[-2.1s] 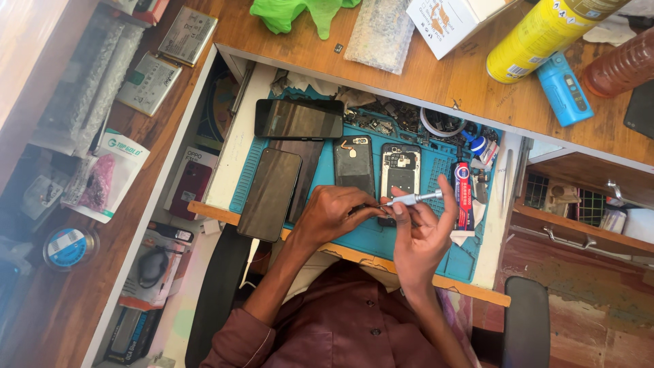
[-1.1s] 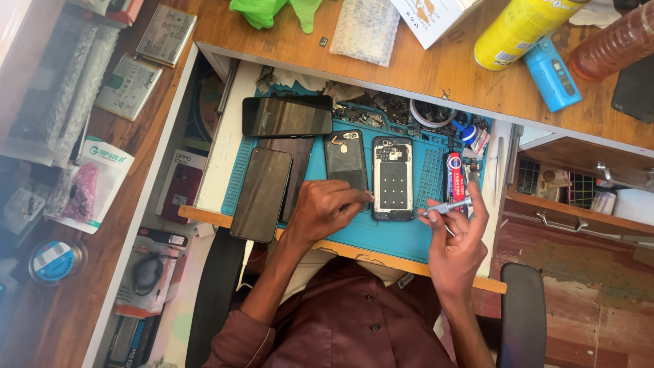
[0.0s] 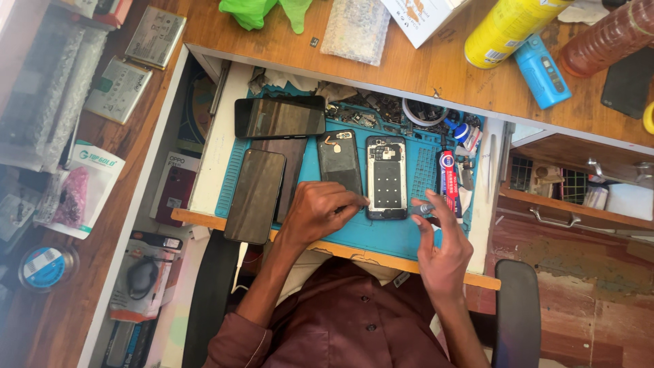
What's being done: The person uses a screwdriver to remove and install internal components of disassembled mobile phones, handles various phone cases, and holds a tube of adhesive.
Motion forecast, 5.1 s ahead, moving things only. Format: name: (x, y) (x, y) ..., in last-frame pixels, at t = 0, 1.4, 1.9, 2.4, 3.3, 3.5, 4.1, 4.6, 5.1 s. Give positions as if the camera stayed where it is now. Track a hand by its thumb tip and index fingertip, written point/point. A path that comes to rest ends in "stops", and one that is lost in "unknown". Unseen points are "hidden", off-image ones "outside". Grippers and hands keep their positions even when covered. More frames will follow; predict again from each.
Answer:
silver precision screwdriver: (423, 210) (442, 235) (420, 218) (423, 218) (434, 211) (430, 212) (427, 214) stops
blue-edged phone frame with exposed interior: (386, 178) (386, 178) (385, 184) (382, 188) (380, 188) (379, 187) (377, 188) stops
left hand: (359, 202)/(363, 200) (402, 185)/(385, 132) (406, 156)/(392, 141) (397, 159)/(395, 148) (390, 156)/(383, 151) (389, 155)/(381, 150) (386, 156)/(382, 153) (386, 161)/(377, 156) (386, 163)/(380, 159)
right hand: (420, 219)/(430, 192) (407, 226)/(417, 200) (419, 231)/(425, 209) (411, 226)/(427, 196) (431, 216)/(452, 188) (431, 218)/(447, 194) (422, 219)/(438, 195) (424, 220)/(440, 195) (421, 221)/(436, 191)

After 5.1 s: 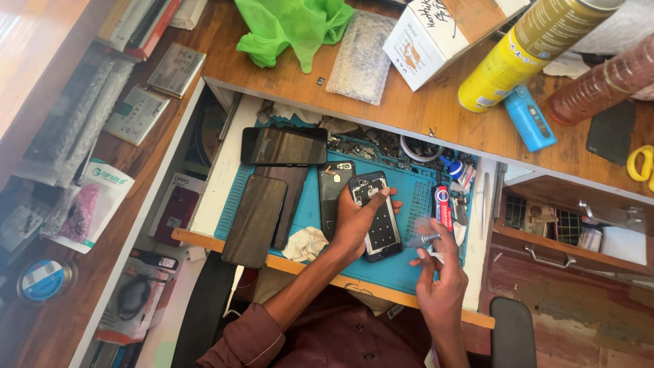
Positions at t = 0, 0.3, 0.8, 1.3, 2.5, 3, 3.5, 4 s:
silver precision screwdriver: (423, 239) (425, 237) (430, 239) (456, 232) hidden hidden hidden hidden
blue-edged phone frame with exposed interior: (376, 217) (377, 215) (379, 216) (378, 216) (362, 245) (359, 236) (356, 227) (353, 220)
blue electric rotary tool with metal tip: (528, 119) (528, 119) (528, 119) (528, 119) (528, 119) (527, 95) (438, 282) (427, 320)
left hand: (388, 190)/(382, 186) (389, 187)/(384, 184) (391, 190)/(384, 186) (390, 190)/(384, 185) (374, 256)/(370, 216) (370, 241)/(371, 201) (358, 212)/(362, 200) (351, 214)/(354, 189)
right hand: (421, 248)/(436, 219) (425, 247)/(439, 221) (427, 245)/(445, 218) (447, 236)/(483, 212) (422, 217)/(421, 212) (514, 107)/(533, 101) (470, 248)/(432, 229) (440, 288)/(397, 253)

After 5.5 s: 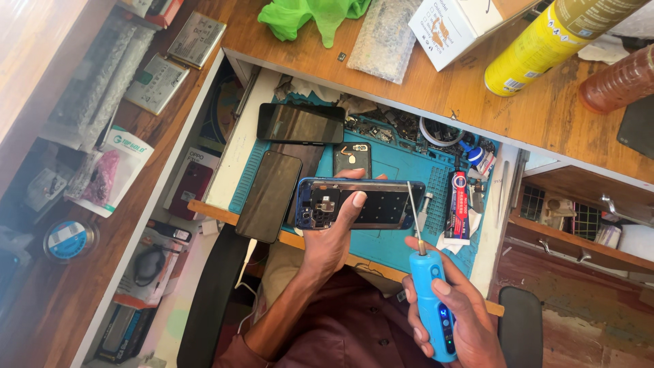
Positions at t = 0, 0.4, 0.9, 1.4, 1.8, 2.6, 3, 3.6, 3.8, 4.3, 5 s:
blue-edged phone frame with exposed interior: (360, 204) (357, 205) (350, 203) (353, 205) (359, 207) (356, 208) (356, 216) (353, 217) (350, 220) (351, 201) (350, 201)
blue electric rotary tool with metal tip: (433, 305) (434, 303) (448, 300) (427, 297) (429, 300) (441, 302) (436, 292) (420, 273) (434, 273) (450, 280) (458, 279)
left hand: (362, 196)/(361, 172) (356, 192)/(353, 171) (345, 190)/(346, 168) (359, 197)/(356, 172) (370, 206)/(370, 183) (362, 200)/(360, 179) (367, 198)/(355, 173) (371, 205)/(369, 188) (368, 209)/(366, 193) (374, 212)/(366, 168) (370, 208)/(362, 168)
right hand: (438, 279)/(413, 243) (439, 278)/(417, 241) (453, 282)/(438, 236) (425, 278)/(410, 240) (425, 278)/(408, 241) (434, 281)/(423, 244) (425, 280)/(423, 233) (406, 271)/(409, 226) (421, 271)/(426, 228) (437, 285)/(443, 233) (441, 286)/(445, 235)

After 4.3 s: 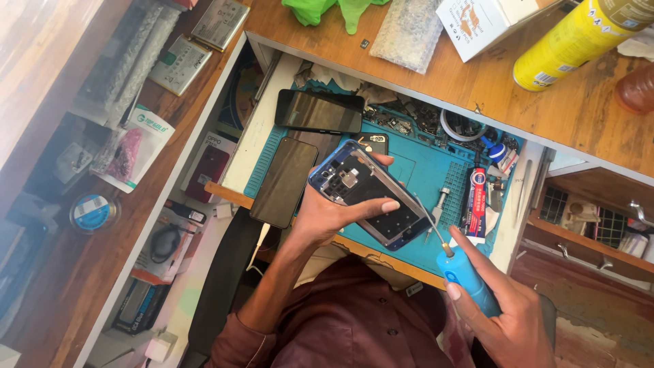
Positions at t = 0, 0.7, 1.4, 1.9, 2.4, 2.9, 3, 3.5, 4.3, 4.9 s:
blue-edged phone frame with exposed interior: (370, 195) (368, 195) (368, 199) (373, 202) (376, 204) (393, 221) (387, 223) (382, 231) (372, 226) (376, 235)
blue electric rotary tool with metal tip: (468, 282) (476, 282) (470, 280) (469, 280) (453, 257) (464, 249) (472, 249) (455, 254) (468, 249) (462, 258)
left hand: (392, 208)/(387, 162) (389, 204)/(382, 162) (388, 205)/(383, 168) (397, 211)/(392, 173) (401, 213)/(401, 178) (417, 230)/(419, 175) (406, 211)/(414, 166) (402, 202)/(415, 176) (377, 176)/(401, 161) (396, 163)/(428, 193)
right hand: (452, 286)/(462, 233) (457, 288)/(464, 235) (453, 284)/(457, 231) (449, 282)/(456, 229) (435, 261)/(445, 208) (442, 247)/(464, 193) (450, 248)/(473, 194) (436, 259)/(445, 205) (451, 251)/(468, 200) (444, 264)/(448, 216)

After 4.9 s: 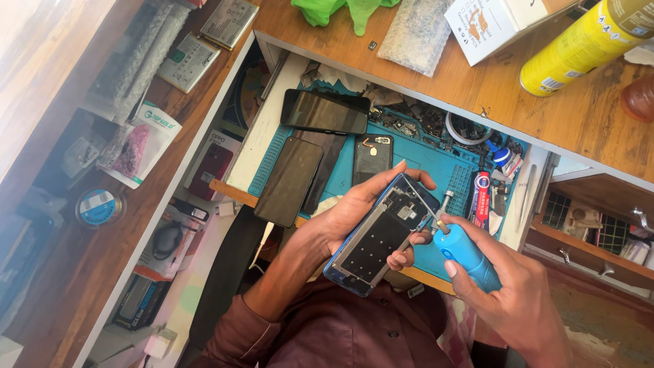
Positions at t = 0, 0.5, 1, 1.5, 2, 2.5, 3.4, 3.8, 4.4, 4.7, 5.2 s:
blue-edged phone frame with exposed interior: (381, 234) (377, 234) (380, 229) (377, 226) (370, 225) (371, 230) (374, 201) (368, 177) (357, 173) (355, 174) (360, 179)
blue electric rotary tool with metal tip: (467, 259) (476, 261) (470, 259) (471, 266) (480, 272) (483, 269) (431, 301) (428, 302) (421, 306) stops
left hand: (403, 162)/(435, 193) (400, 154)/(461, 199) (406, 153)/(461, 205) (406, 158)/(449, 204) (399, 157)/(445, 200) (396, 155)/(456, 198) (366, 130)/(421, 146) (343, 108)/(399, 113) (317, 120)/(356, 108) (314, 123)/(350, 111) (322, 126)/(356, 114)
right hand: (449, 264)/(453, 217) (456, 263)/(464, 217) (452, 266)/(460, 219) (456, 270)/(455, 226) (464, 276)/(463, 233) (464, 273)/(469, 227) (417, 315)/(409, 268) (416, 315)/(407, 274) (409, 293)/(403, 261) stops

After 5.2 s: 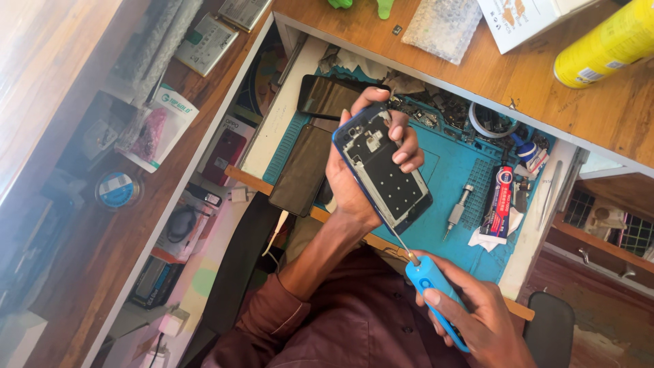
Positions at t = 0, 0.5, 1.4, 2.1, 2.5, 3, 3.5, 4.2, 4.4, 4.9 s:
blue-edged phone frame with exposed interior: (382, 169) (396, 179) (406, 188) (385, 156) (393, 162) (350, 154) (333, 199) (349, 212) (356, 212) (384, 177)
blue electric rotary tool with metal tip: (438, 301) (428, 290) (427, 280) (456, 312) (462, 312) (503, 298) (422, 187) (427, 190) (441, 191) (499, 208)
black phone panel with orange flex cable: (406, 148) (406, 148) (406, 148) (406, 148) (406, 148) (406, 148) (406, 148) (392, 166) (398, 169) (452, 167)
left hand: (345, 113)/(382, 101) (360, 118)/(402, 120) (378, 137)/(433, 143) (354, 89)/(405, 71) (374, 88)/(433, 81) (303, 82)/(373, 73) (318, 143)/(342, 145) (354, 155)/(376, 163) (367, 159)/(389, 168) (395, 134)/(391, 126)
right hand: (429, 291)/(418, 252) (422, 277)/(410, 267) (421, 270)/(406, 254) (447, 313)/(437, 278) (449, 315)/(439, 280) (494, 290)/(479, 260) (397, 190)/(432, 174) (405, 190)/(436, 174) (412, 194)/(441, 180) (466, 199)/(505, 192)

